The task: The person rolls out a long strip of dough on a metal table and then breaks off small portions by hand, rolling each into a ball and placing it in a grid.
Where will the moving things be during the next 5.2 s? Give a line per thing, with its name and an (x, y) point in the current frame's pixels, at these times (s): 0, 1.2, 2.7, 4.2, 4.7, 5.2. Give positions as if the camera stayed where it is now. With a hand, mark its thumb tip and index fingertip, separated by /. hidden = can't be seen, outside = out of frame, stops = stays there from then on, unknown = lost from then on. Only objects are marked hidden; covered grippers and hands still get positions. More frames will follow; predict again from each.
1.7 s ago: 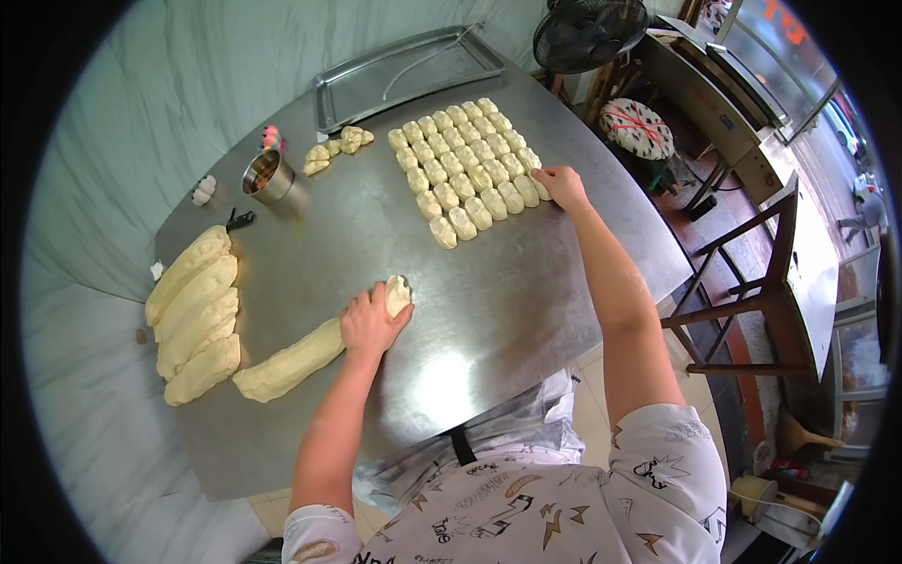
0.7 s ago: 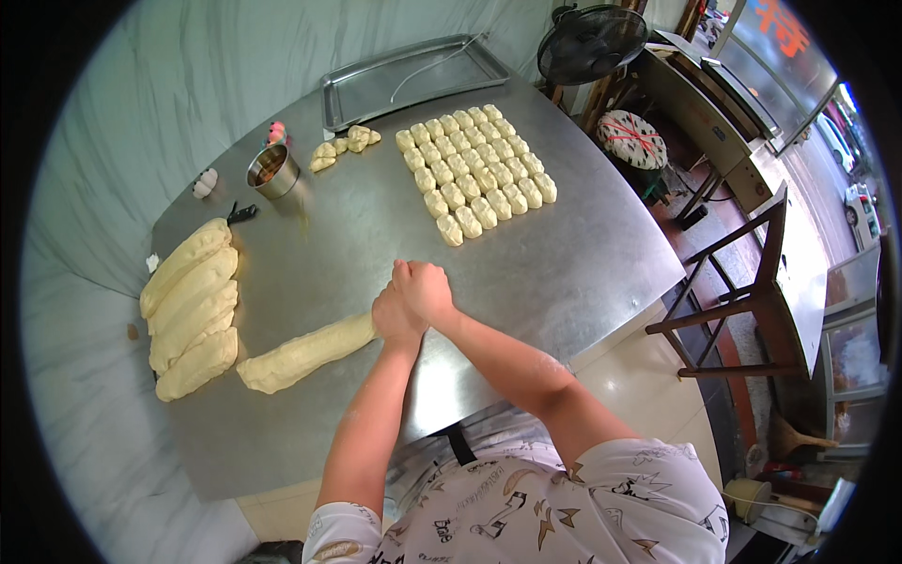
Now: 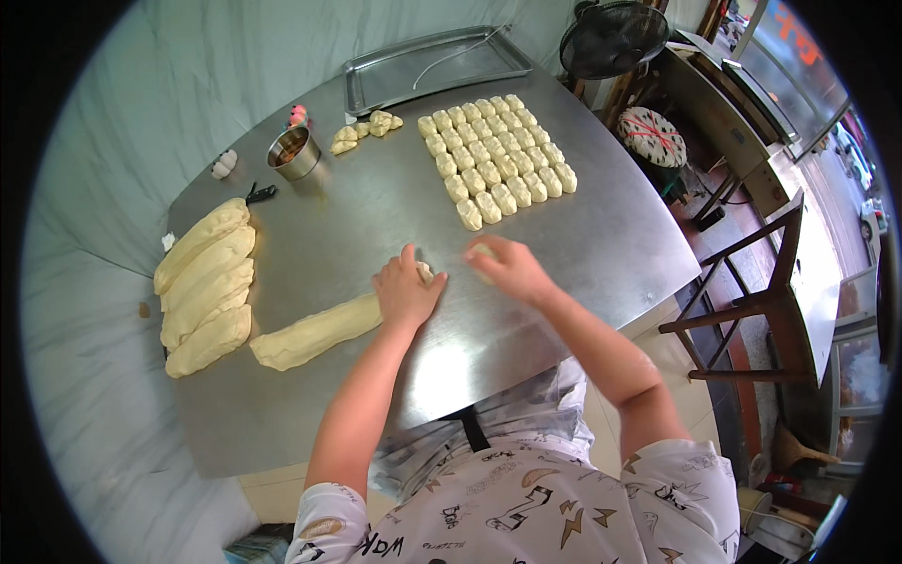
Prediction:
left hand: (442, 276)/(414, 250) (433, 277)/(416, 262) (442, 290)/(423, 255) (427, 297)/(400, 267) (443, 288)/(428, 255) (438, 272)/(421, 260)
right hand: (472, 257)/(470, 254) (414, 255)/(416, 269) (430, 261)/(437, 262) (520, 213)/(524, 209) (427, 258)/(435, 267) (416, 247)/(416, 265)

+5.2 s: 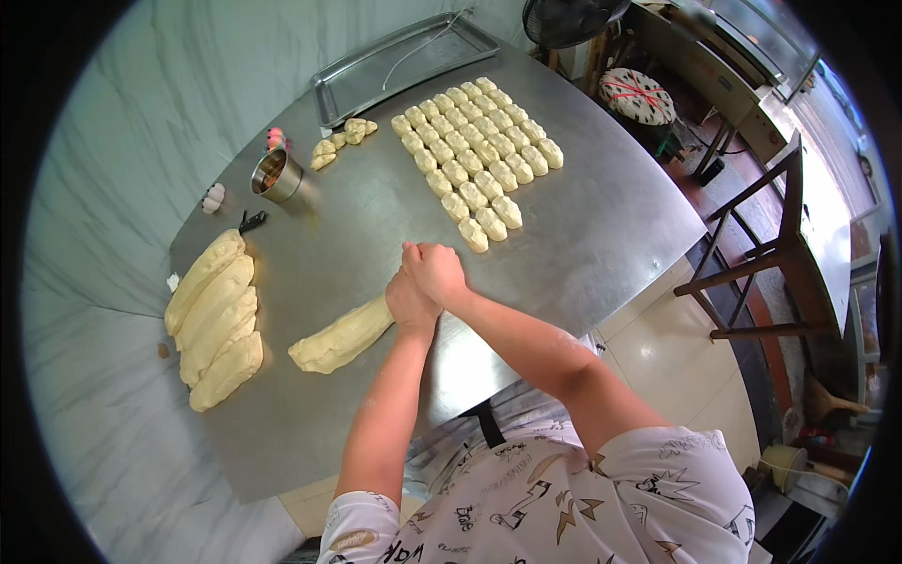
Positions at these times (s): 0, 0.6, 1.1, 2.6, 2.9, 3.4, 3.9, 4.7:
long dough strip: (355, 330) (352, 333) (359, 323) (366, 321) (365, 324) (362, 314) (370, 319) (371, 313)
left hand: (437, 268)/(419, 260) (432, 268)/(410, 259) (427, 288)/(400, 267) (440, 259)/(416, 247) (434, 294)/(403, 266) (435, 273)/(412, 247) (440, 268)/(419, 253) (434, 274)/(402, 251)
right hand: (411, 248)/(415, 264) (425, 290)/(429, 295) (506, 194)/(517, 198) (450, 252)/(444, 255) (544, 182)/(544, 181) (437, 241)/(448, 234) (413, 247)/(416, 260) (539, 195)/(526, 184)

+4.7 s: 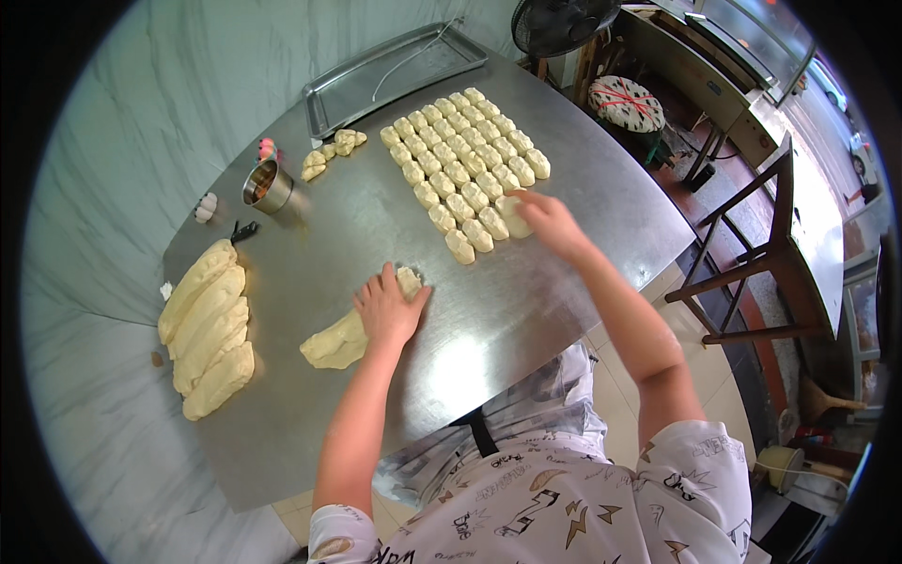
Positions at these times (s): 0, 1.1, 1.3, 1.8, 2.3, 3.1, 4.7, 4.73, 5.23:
long dough strip: (358, 327) (361, 329) (358, 331) (356, 329) (355, 325) (292, 341) (352, 363) stops
small dough piece: (519, 221) (537, 195) stops
small dough piece: hidden hidden hidden hidden hidden hidden (380, 417) (386, 412) (477, 281)
left hand: (419, 287)/(387, 265) (422, 285)/(406, 269) (420, 279)/(403, 270) (417, 272)/(400, 269) (415, 293)/(386, 274) (299, 328)/(292, 331) (397, 298)/(388, 298) (399, 297)/(386, 295) (401, 328)/(371, 313)
right hand: (521, 207)/(509, 196) (399, 258)/(404, 270) (391, 257)/(398, 272) (404, 293)/(401, 293) (553, 175)/(555, 174) (447, 265)/(444, 230) (371, 406)/(369, 404) (382, 390)/(379, 388) (474, 265)/(481, 261)

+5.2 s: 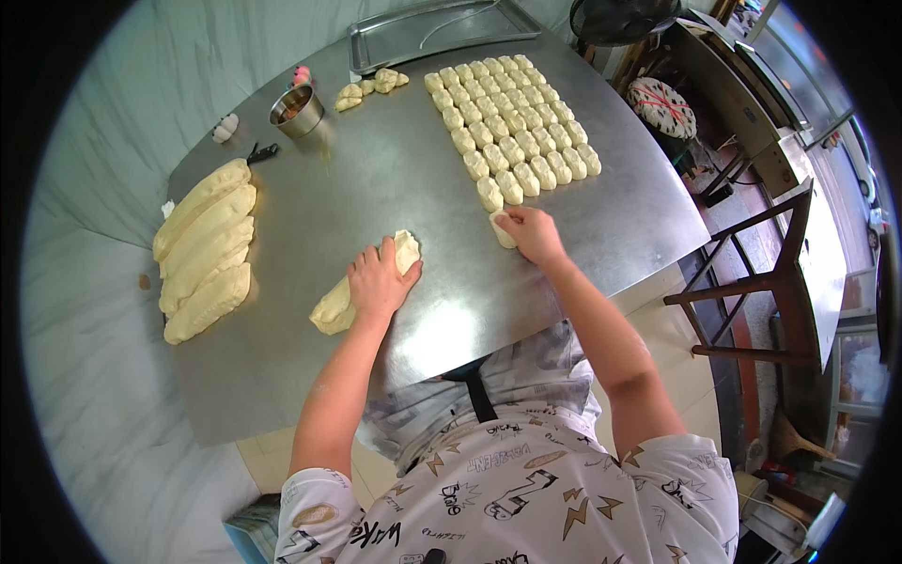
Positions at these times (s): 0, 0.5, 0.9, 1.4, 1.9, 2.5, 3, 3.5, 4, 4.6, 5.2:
long dough strip: (355, 289) (375, 285) (379, 289) (385, 284) (382, 280) (384, 274) (386, 277) (389, 272) (389, 269) (385, 268) (392, 266)
left hand: (413, 266)/(386, 246) (446, 267)/(427, 233) (447, 253)/(432, 232) (452, 244)/(442, 240) (442, 266)/(414, 238) (454, 254)/(434, 221) (452, 243)/(435, 225) (452, 238)/(441, 231) (448, 261)/(419, 236) (455, 251)/(439, 218) (454, 235)/(442, 226)
right hand: (501, 215)/(506, 214) (435, 234)/(440, 237) (430, 222)/(431, 238) (440, 224)/(445, 235) (535, 220)/(531, 210) (440, 224)/(446, 229) (433, 215)/(433, 232) (432, 244)/(435, 251) (545, 199)/(546, 198) (437, 217)/(441, 226) (440, 209)/(443, 222)

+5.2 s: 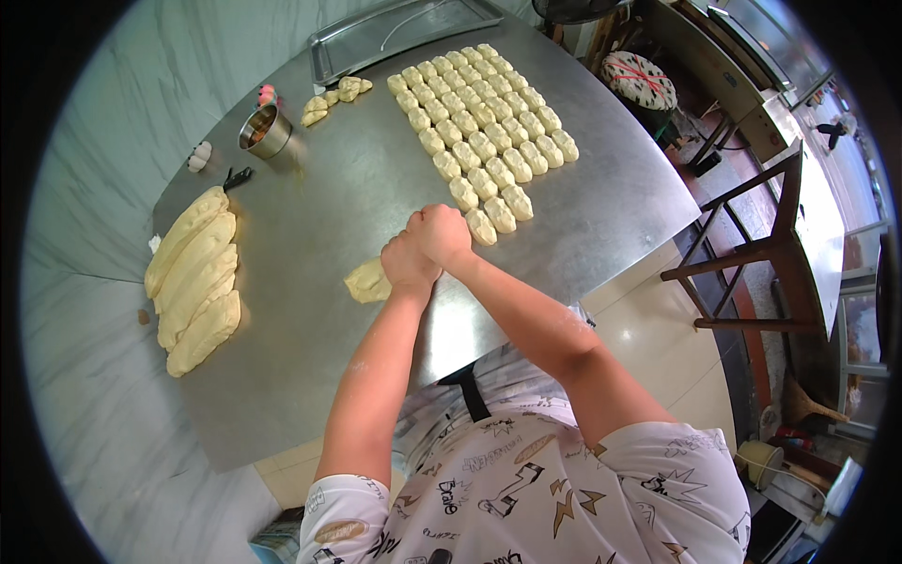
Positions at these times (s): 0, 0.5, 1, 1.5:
long dough strip: (375, 278) (370, 274) (375, 256) (368, 277)
small dough piece: hidden (506, 211) (528, 186) (532, 193)
left hand: (434, 239)/(421, 231) (432, 241)/(401, 220) (420, 247)/(394, 232) (435, 259)/(414, 229)
right hand: (416, 215)/(421, 227) (500, 202)/(492, 200) (519, 179)/(532, 179) (410, 223)/(414, 233)

